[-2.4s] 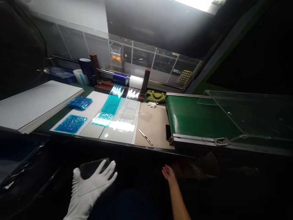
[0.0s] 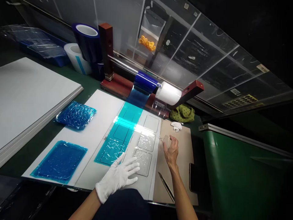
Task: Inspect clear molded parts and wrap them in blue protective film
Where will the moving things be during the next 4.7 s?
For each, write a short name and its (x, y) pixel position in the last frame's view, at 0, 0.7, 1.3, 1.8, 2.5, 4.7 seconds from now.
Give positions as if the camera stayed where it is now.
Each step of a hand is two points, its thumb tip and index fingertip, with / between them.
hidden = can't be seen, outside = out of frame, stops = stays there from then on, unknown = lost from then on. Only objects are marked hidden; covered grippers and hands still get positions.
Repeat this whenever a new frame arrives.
slim craft knife: (167, 187) (167, 187) (167, 187) (167, 187) (167, 187) (169, 181)
clear molded plastic part: (167, 142) (171, 144) (168, 218) outside outside outside
left hand: (124, 154)/(137, 158) (137, 174)/(139, 158) outside outside outside outside
right hand: (165, 142)/(169, 135) (173, 146)/(170, 146) outside outside outside (170, 191)/(169, 185)

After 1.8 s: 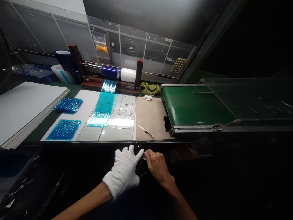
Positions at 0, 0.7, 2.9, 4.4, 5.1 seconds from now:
slim craft knife: (146, 132) (146, 132) (144, 126) (137, 216) (152, 161)
clear molded plastic part: (139, 164) (147, 179) (65, 182) outside (115, 189)
left hand: (136, 174)/(142, 149) (147, 197)/(152, 168) (79, 182)/(85, 165) outside/(137, 188) (117, 212)/(117, 165)
right hand: (146, 152)/(145, 158) (154, 170)/(154, 177) (142, 127)/(143, 126) outside (144, 167)/(147, 163)

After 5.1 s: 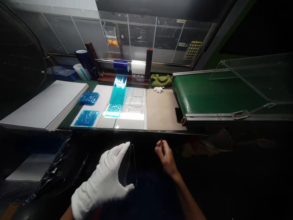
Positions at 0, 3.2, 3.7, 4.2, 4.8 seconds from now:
slim craft knife: (162, 147) (161, 117) stops
clear molded plastic part: (128, 166) (120, 157) (128, 144) (129, 134) (141, 114)
left hand: (130, 181)/(128, 143) (119, 145)/(121, 147) (138, 145)/(116, 132) (126, 128)/(120, 120) (117, 116)/(100, 109)

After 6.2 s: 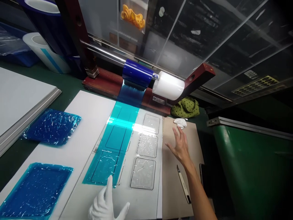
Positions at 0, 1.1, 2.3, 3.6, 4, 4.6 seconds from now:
slim craft knife: (184, 184) (125, 195) (169, 182) (176, 165) (169, 192) (171, 197)
clear part on blue film: (104, 167) (107, 169) (89, 212) (92, 209) stops
blue protective film roll: (138, 73) (138, 73) (140, 81) (137, 76) stops
left hand: (121, 195)/(108, 178) (101, 199)/(110, 170) outside/(100, 218) unknown
right hand: (167, 143)/(173, 130) (132, 196)/(130, 199) (173, 185)/(166, 178) (168, 162)/(166, 165) (163, 188)/(162, 190) (167, 197)/(166, 198)

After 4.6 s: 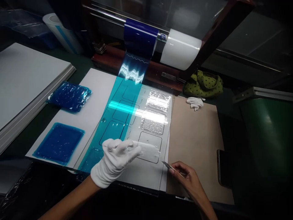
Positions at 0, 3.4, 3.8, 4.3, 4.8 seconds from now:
slim craft knife: (175, 170) (174, 140) (169, 150) (162, 152) (125, 150)
clear molded plastic part: (153, 122) hidden (134, 101) (127, 104) (125, 109)
right hand: (171, 169)/(170, 171) (171, 139)/(170, 143) (166, 149)/(166, 151) (160, 153)/(161, 155) (129, 156)/(123, 145)

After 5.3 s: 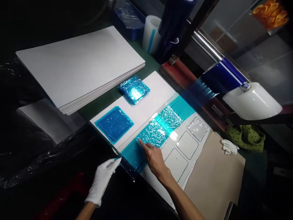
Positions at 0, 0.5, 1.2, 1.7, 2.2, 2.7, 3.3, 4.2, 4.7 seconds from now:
slim craft knife: (143, 145) (153, 158) (161, 167) (164, 138) (158, 124) (173, 141) (163, 159) (171, 163) (191, 165)
clear molded plastic part: (152, 136) (152, 136) (152, 136) (152, 136) (152, 136) (152, 136) (152, 136) (115, 124) (117, 124)
clear part on blue film: (135, 155) (135, 157) (115, 125) (114, 123) (114, 123) (114, 123) (114, 123) hidden hidden
left hand: (121, 160)/(120, 163) (120, 158)/(121, 158) (100, 128)/(100, 127) (126, 130)/(122, 122) (147, 136)/(146, 128) (146, 136)/(144, 128) (143, 152)/(145, 153) (110, 133)/(108, 130) (116, 134)/(110, 136)
right hand: (147, 149)/(139, 139) (160, 165)/(151, 154) (166, 177)/(160, 162) (169, 146)/(162, 136) (164, 128)/(156, 121) (180, 146)/(170, 137) (165, 162)/(160, 153) (172, 165)/(169, 161) (191, 167)/(188, 165)

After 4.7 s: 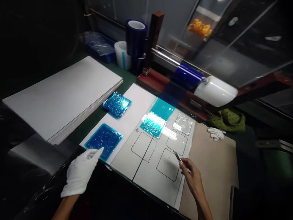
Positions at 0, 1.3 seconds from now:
slim craft knife: (180, 161) (204, 154)
left hand: (104, 151)/(100, 155) (186, 129)/(190, 129)
right hand: (180, 162)/(179, 161) (205, 156)/(203, 154)

